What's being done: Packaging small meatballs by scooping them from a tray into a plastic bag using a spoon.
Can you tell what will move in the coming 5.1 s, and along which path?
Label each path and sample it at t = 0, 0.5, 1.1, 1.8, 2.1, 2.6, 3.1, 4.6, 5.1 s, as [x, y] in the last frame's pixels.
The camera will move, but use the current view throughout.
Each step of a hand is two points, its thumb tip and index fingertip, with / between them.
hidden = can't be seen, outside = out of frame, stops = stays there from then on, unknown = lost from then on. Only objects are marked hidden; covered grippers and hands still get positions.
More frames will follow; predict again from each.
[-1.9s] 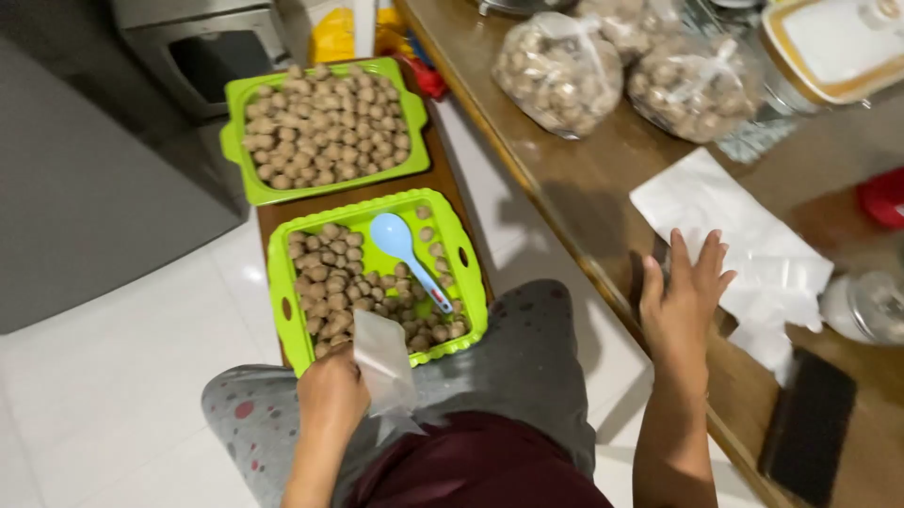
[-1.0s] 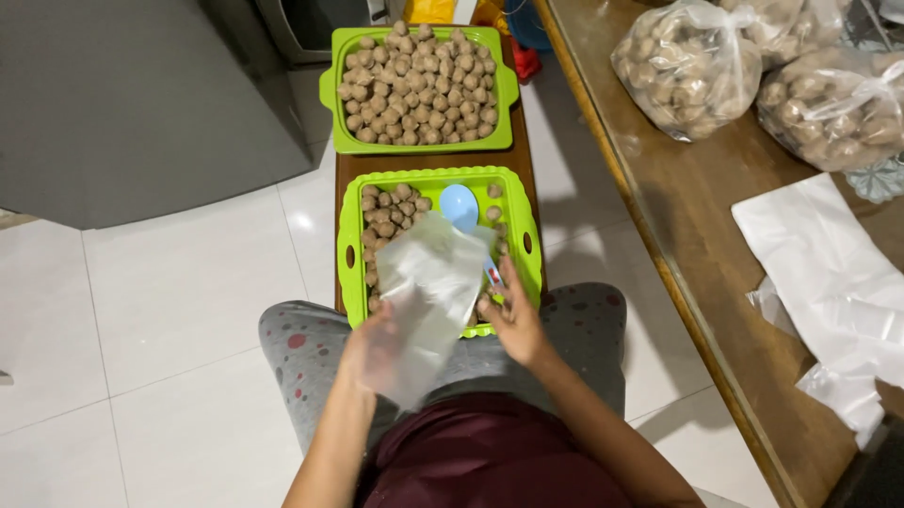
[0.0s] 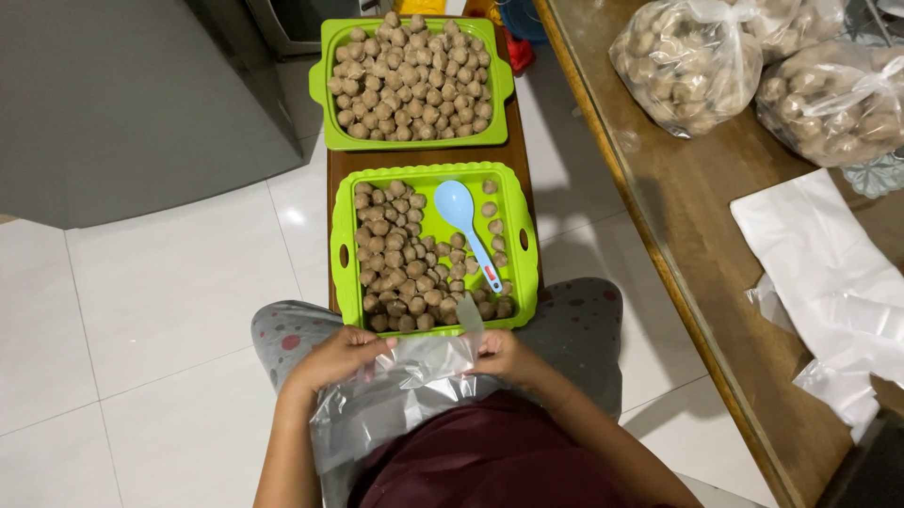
clear plastic bag: [400, 388] [416, 360] [467, 339] [447, 348] [470, 358] [454, 339] [427, 330] [425, 316] [307, 293]
left hand: [391, 345]/[382, 369] [465, 390]/[459, 378] [400, 375]/[402, 386] [434, 363]/[428, 344] [448, 395]/[453, 389] [425, 362]/[408, 379] [434, 365]/[422, 332] [370, 339]/[377, 301] [244, 377]/[256, 320]
right hand: [459, 375]/[452, 352] [442, 376]/[440, 357] [532, 311]/[535, 294] [486, 333]/[482, 319] [525, 317]/[494, 306] [477, 342]/[462, 315] [488, 340]/[474, 314] [504, 324]/[487, 312] [478, 258]/[486, 254]

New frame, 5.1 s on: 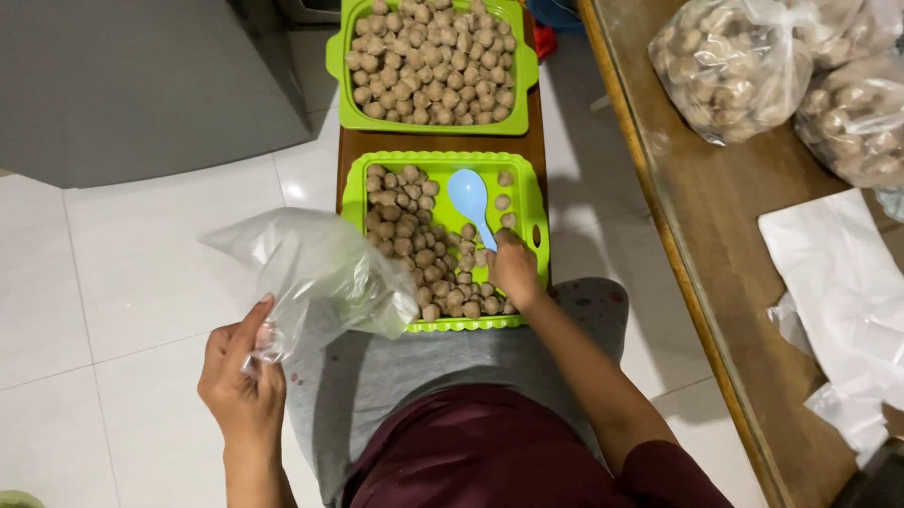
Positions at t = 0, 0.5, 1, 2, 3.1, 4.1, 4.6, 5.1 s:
clear plastic bag: [318, 279] [320, 297] [326, 309] [379, 303] [380, 354] [390, 363] [390, 361] [393, 354]
light blue plastic spoon: [476, 213] [458, 182] [454, 217] [483, 258] [464, 290] [448, 262] [458, 260] [518, 185]
spoonful of meatballs: hidden hidden [429, 200] [448, 245] hidden hidden hidden hidden
left hand: [250, 362]/[265, 305] [258, 336]/[262, 312] [262, 342]/[265, 317] [356, 307]/[365, 292] [323, 343]/[319, 384] [354, 353]/[343, 384] [357, 348]/[341, 383] [356, 333]/[352, 367]
right hand: [489, 251]/[497, 247] [499, 224]/[484, 197] [472, 240]/[469, 226] [537, 289]/[526, 268] [549, 324]/[510, 285] [516, 321]/[485, 283] [492, 303]/[484, 277] [539, 235]/[538, 205]

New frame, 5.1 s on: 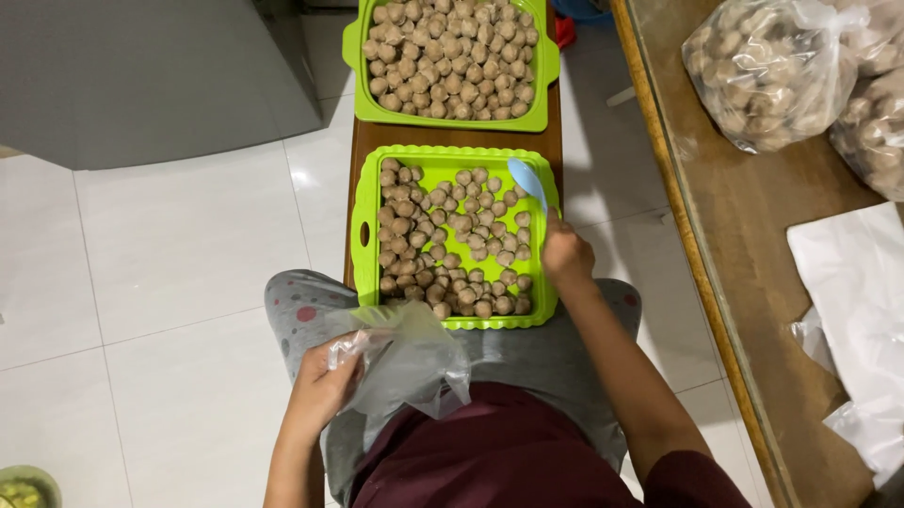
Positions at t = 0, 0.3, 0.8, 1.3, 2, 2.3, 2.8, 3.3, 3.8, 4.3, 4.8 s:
clear plastic bag: [403, 360] [404, 352] [403, 351] [410, 342] [394, 337] [389, 333] [389, 323] [392, 323] [391, 319] [381, 322] [385, 326]
light blue plastic spoon: [533, 186] [511, 207] [496, 235] [506, 242] [417, 317] [452, 278] [498, 194] [489, 220] [456, 243] [492, 213] [525, 231]
spoonful of meatballs: hidden hidden [480, 212] [487, 217] [388, 315] hidden hidden hidden hidden hidden hidden
small brown meatball: hidden hidden hidden hidden hidden hidden [467, 195] [467, 201] [418, 232] hidden hidden
left hand: [365, 337]/[361, 372] [348, 322]/[375, 312] [358, 332]/[349, 358] [362, 309]/[372, 341] [339, 293]/[365, 314] [319, 302]/[345, 297] [324, 302]/[348, 297] [327, 302]/[350, 296] [320, 295]/[352, 290] [309, 299]/[343, 290] [307, 307]/[341, 300]
right hand: [552, 239]/[552, 207] [527, 247]/[528, 226] [514, 264]/[515, 249] [530, 273]/[531, 257] [462, 355]/[440, 327] [512, 325]/[495, 299] [524, 247]/[520, 215] [508, 250]/[509, 237] [509, 298]/[497, 265] [536, 276]/[523, 243] [559, 299]/[554, 258]

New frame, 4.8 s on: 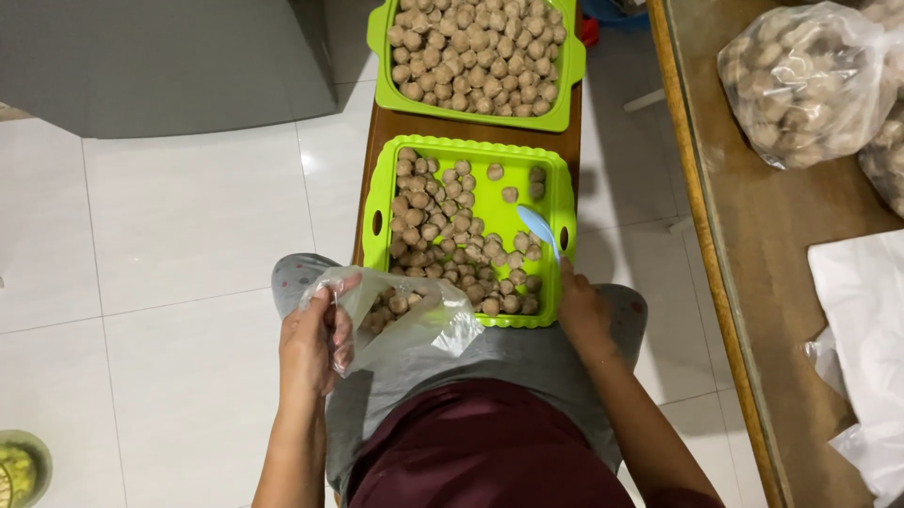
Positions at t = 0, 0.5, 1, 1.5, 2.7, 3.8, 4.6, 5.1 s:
clear plastic bag: [398, 313] [401, 307] [404, 307] [403, 307] [389, 304] [381, 304] [390, 304] [389, 304]
light blue plastic spoon: [540, 229] [508, 246] [510, 249] [507, 238] [502, 237] [425, 266] [490, 277] [537, 194]
spoonful of meatballs: hidden [493, 244] [494, 232] [482, 214] hidden hidden hidden hidden
right hand: [569, 299]/[567, 258] [531, 282]/[529, 263] [532, 283]/[533, 269] [539, 283]/[534, 261] [525, 276]/[520, 257] [491, 335]/[469, 297] [539, 329]/[519, 301] [563, 251]/[560, 222]

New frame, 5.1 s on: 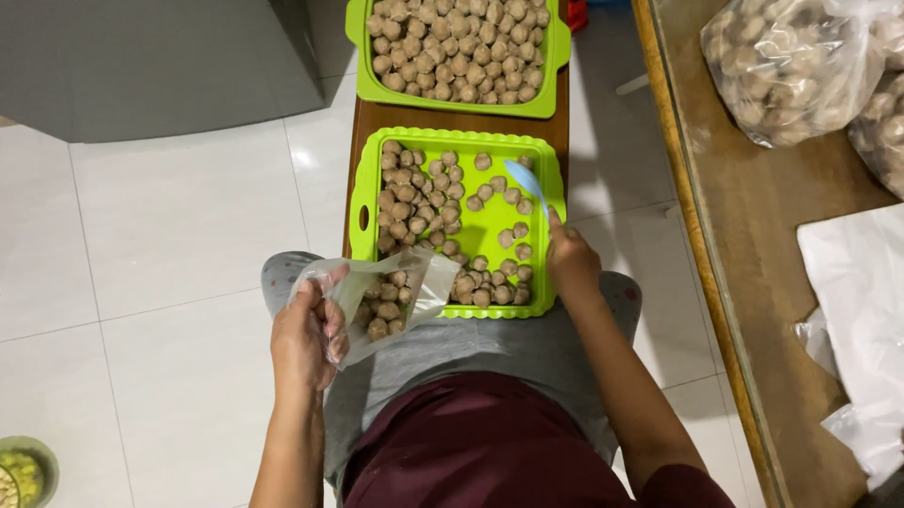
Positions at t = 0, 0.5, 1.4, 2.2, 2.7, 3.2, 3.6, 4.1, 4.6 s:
light blue plastic spoon: [528, 183] [490, 226] [487, 237] [455, 251] [482, 202] [494, 241] [492, 247] [487, 226] [485, 208]
spoonful of meatballs: hidden [473, 212] [468, 214] [418, 226] hidden hidden hidden hidden hidden
spoonful of meatballs: hidden hidden hidden hidden hidden [469, 239] [474, 232] [460, 204] hidden
right hand: [557, 240]/[552, 211] [513, 264]/[508, 245] [507, 268]/[508, 253] [516, 311]/[498, 271] [527, 275]/[516, 238] [522, 286]/[515, 258] [514, 282]/[516, 267] [528, 290]/[520, 255] [534, 281]/[519, 242]

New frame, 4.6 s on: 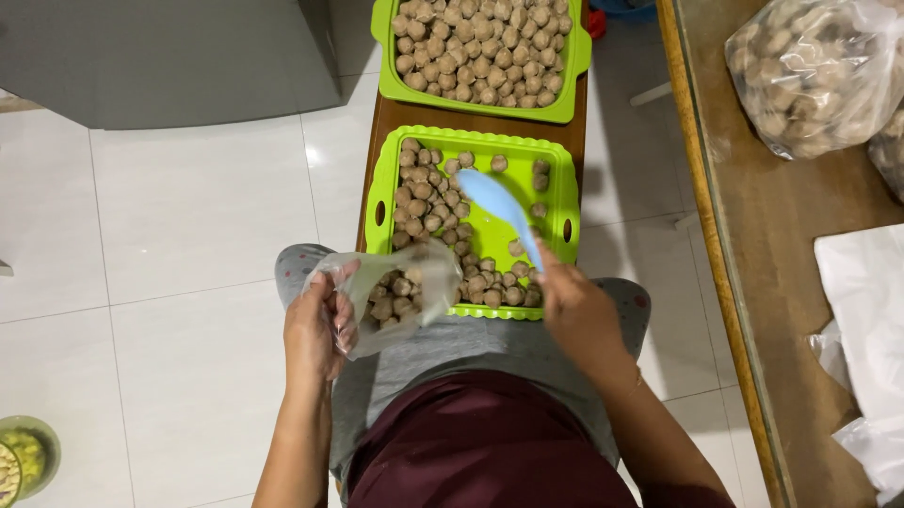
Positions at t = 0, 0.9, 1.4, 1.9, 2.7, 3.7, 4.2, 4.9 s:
light blue plastic spoon: [503, 207] [493, 263] [544, 196] [497, 236] [512, 235] [500, 198] [491, 211] [483, 227]
spoonful of meatballs: hidden hidden hidden [472, 226] [492, 218] hidden hidden hidden
left hand: [320, 274]/[357, 266] [315, 274]/[360, 285] [314, 271]/[357, 288] [315, 271]/[361, 283] [320, 275]/[364, 274] [311, 271]/[356, 264] stops
right hand: [548, 282]/[535, 242] [539, 309]/[525, 291] [562, 250]/[565, 222] [517, 273]/[512, 258] [531, 269]/[533, 254] [542, 260]/[529, 226] [510, 244]/[510, 232] [517, 282]/[511, 252]

